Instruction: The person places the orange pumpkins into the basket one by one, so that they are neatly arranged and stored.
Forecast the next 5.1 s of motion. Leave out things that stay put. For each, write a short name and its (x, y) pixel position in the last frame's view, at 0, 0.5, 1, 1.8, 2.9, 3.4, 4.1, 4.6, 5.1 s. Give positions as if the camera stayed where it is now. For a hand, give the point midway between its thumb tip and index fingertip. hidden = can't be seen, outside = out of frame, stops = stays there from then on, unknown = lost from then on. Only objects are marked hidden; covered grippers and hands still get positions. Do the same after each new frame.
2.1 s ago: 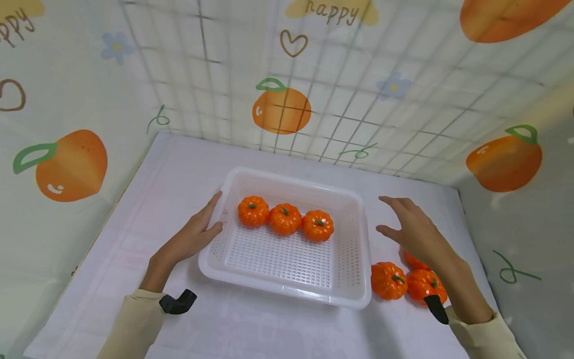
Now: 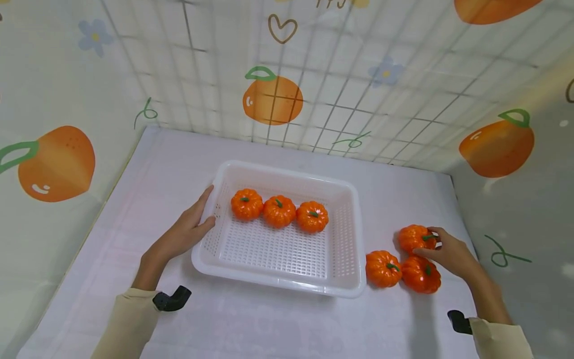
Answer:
orange toy pumpkin: (416, 240) (417, 236) (421, 225) (412, 205) (353, 184) (326, 182) (278, 191) (251, 213) (241, 233)
right hand: (432, 239) (432, 235) (435, 224) (427, 203) (372, 183) (344, 182) (300, 191) (274, 212) (263, 229)

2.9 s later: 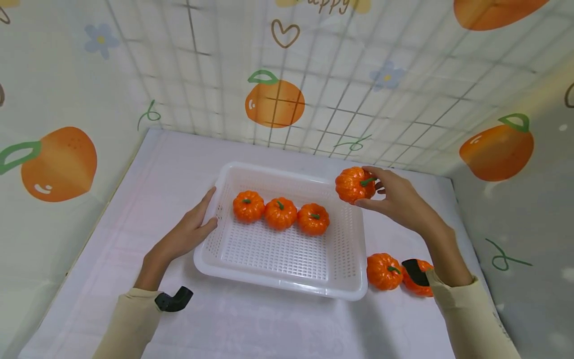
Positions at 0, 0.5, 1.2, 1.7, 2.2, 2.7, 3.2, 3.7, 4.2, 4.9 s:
orange toy pumpkin: (355, 185) (327, 184) (281, 193) (254, 214) (243, 235) (241, 240) stops
right hand: (373, 185) (346, 184) (302, 193) (276, 213) (264, 230) (262, 236) (262, 238) (262, 239) (264, 234) (308, 203)

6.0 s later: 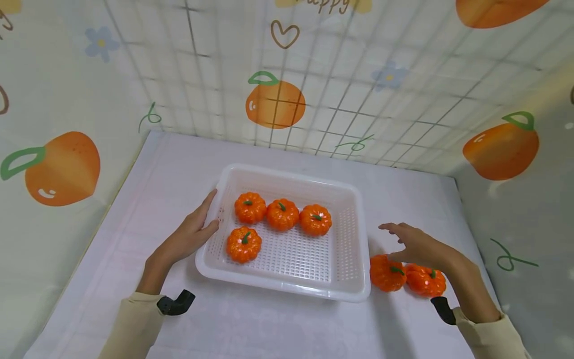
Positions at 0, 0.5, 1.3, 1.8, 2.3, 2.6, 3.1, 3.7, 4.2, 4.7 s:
orange toy pumpkin: (387, 272) (387, 272) (388, 269) (397, 254) (399, 230) (395, 216) (372, 205) (337, 205) (318, 206) (297, 215)
right hand: (394, 243) (399, 264) (398, 266) (407, 253) (407, 229) (404, 214) (384, 204) (352, 203) (335, 205) (315, 215)

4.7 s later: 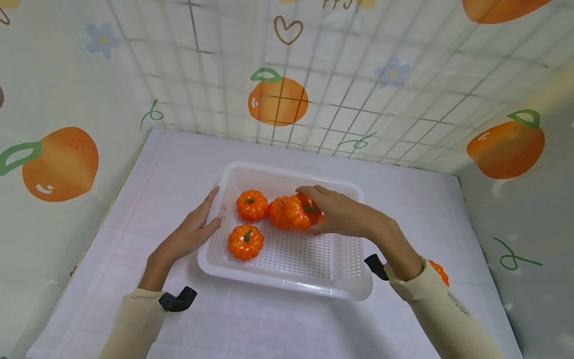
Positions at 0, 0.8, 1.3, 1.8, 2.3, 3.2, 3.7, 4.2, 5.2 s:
orange toy pumpkin: (300, 212) (281, 237) (280, 243) stops
right hand: (317, 213) (299, 236) (298, 238) (299, 248) (298, 249) (298, 243) (321, 223) (377, 216) (434, 261)

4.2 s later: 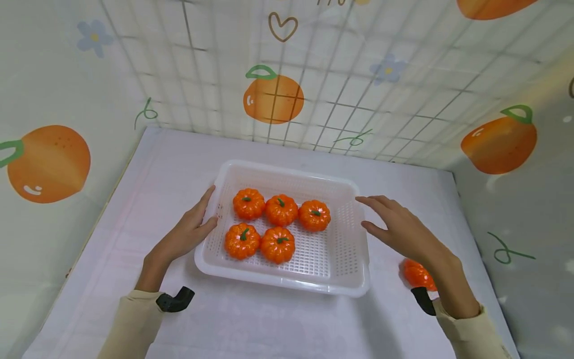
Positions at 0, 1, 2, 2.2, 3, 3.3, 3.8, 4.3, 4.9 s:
orange toy pumpkin: (420, 273) (420, 273) (424, 270) (425, 267) (422, 240) (414, 230) (395, 216) (377, 208) (345, 208)
right hand: (374, 213) (430, 256) (432, 263) (433, 260) (428, 236) (420, 227) (404, 214) (386, 208) (355, 209)

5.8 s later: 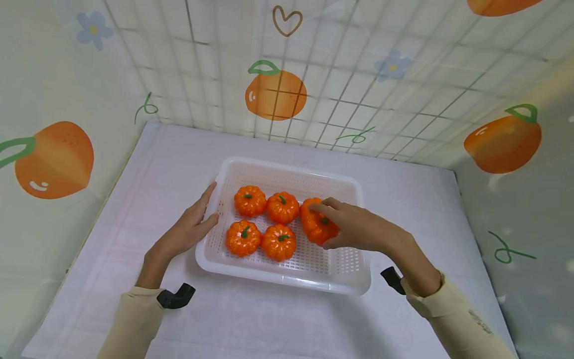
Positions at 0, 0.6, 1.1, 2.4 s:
orange toy pumpkin: (321, 225) (311, 238) (311, 245) (311, 248)
right hand: (332, 226) (322, 237) (323, 246) (327, 248)

